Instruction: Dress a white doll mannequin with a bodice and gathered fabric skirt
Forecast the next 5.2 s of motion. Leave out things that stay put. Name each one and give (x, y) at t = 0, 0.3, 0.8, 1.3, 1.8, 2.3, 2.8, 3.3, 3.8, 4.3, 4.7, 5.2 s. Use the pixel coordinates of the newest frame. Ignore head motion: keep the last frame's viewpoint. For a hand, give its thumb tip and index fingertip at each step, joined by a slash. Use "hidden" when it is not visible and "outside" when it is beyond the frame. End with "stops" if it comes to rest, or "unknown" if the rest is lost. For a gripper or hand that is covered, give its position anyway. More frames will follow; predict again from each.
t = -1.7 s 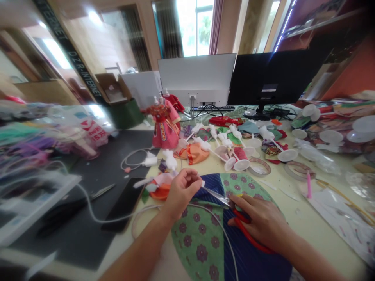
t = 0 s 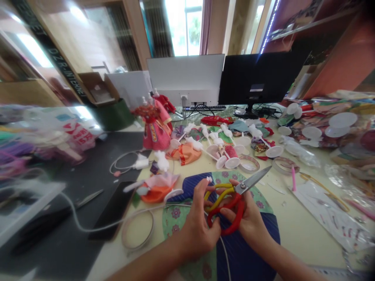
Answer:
red and yellow handled scissors: (232, 198) (234, 198) (159, 166) (78, 207) (86, 204) (81, 210) stops
small white tape piece: (209, 180) (207, 175) (124, 156) (159, 172) (191, 187) (220, 200) (225, 200) (232, 202) (226, 198) (223, 189) (228, 195) (217, 191)
left hand: (215, 219)/(206, 182) (212, 212)/(208, 184) (153, 185)/(124, 159) (73, 216)/(50, 199) (81, 210)/(60, 191) (220, 238)/(220, 203) (228, 242)/(228, 204) (233, 248)/(234, 206) (229, 236)/(226, 200) (230, 213)/(225, 190) (227, 220)/(229, 195) (218, 215)/(221, 192)
right hand: (223, 206)/(231, 179) (223, 208)/(231, 181) (218, 211)/(219, 184) (220, 208)/(219, 183) (248, 209)/(241, 196) (259, 258)/(247, 243) (250, 223)/(242, 214) (243, 191)/(235, 184) (266, 241)/(261, 241) (243, 209)/(238, 212) (238, 219)/(236, 221) (240, 211)/(240, 214)

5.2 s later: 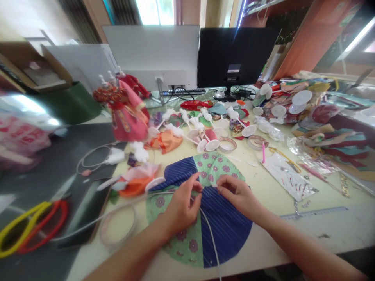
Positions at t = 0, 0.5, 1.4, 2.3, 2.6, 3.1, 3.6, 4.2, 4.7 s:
small white tape piece: (197, 174) (204, 180) stops
left hand: (199, 196)/(201, 175) (202, 201)/(207, 180) stops
right hand: (219, 188)/(219, 191) (228, 205)/(226, 204) (225, 203)/(221, 198) (220, 196)/(218, 190) (219, 195)/(216, 189) (214, 194)/(209, 192) stops

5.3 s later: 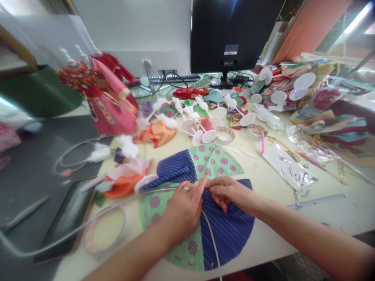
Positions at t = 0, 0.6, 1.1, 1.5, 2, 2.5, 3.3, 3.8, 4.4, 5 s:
small white tape piece: (206, 176) (207, 177) (207, 177) (207, 177) (205, 174) (203, 176) (208, 181) (209, 184) (214, 183) (216, 183)
left hand: (200, 199)/(208, 177) (200, 200)/(209, 177) (198, 201)/(208, 177) (198, 201)/(208, 178) (200, 198)/(206, 175) (198, 195)/(207, 175) (199, 194)/(208, 180) (199, 196)/(205, 178) (212, 210)/(213, 196) (216, 215)/(217, 195)
right hand: (211, 190)/(204, 190) (218, 193)/(209, 185) (213, 197)/(206, 190) (216, 198)/(208, 190) (216, 198)/(204, 186) (219, 194)/(211, 188) (214, 181)/(210, 180) (215, 183)/(214, 189) (220, 186)/(218, 185) (224, 187)/(219, 185)

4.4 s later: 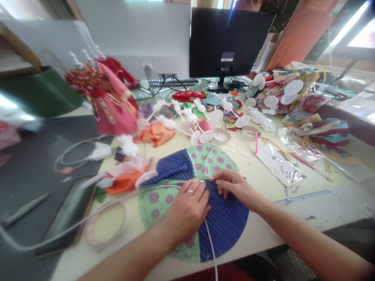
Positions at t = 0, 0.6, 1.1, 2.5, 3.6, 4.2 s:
left hand: (209, 204)/(209, 191) (212, 209)/(213, 190) (214, 210)/(212, 191) (218, 215)/(215, 187) stops
right hand: (216, 182)/(215, 181) (220, 183)/(216, 181) (217, 181)/(214, 183) (217, 177)/(214, 182) (221, 190)/(213, 183) (221, 190)/(212, 182)

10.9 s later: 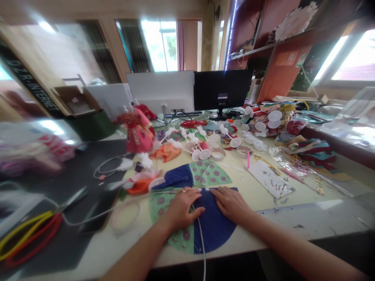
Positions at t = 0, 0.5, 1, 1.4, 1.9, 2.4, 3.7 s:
left hand: (204, 210)/(204, 196) (204, 210)/(204, 197) (205, 210)/(204, 196) (205, 210)/(204, 196) (205, 210)/(204, 196) (205, 210)/(204, 196) (119, 172)/(123, 170)

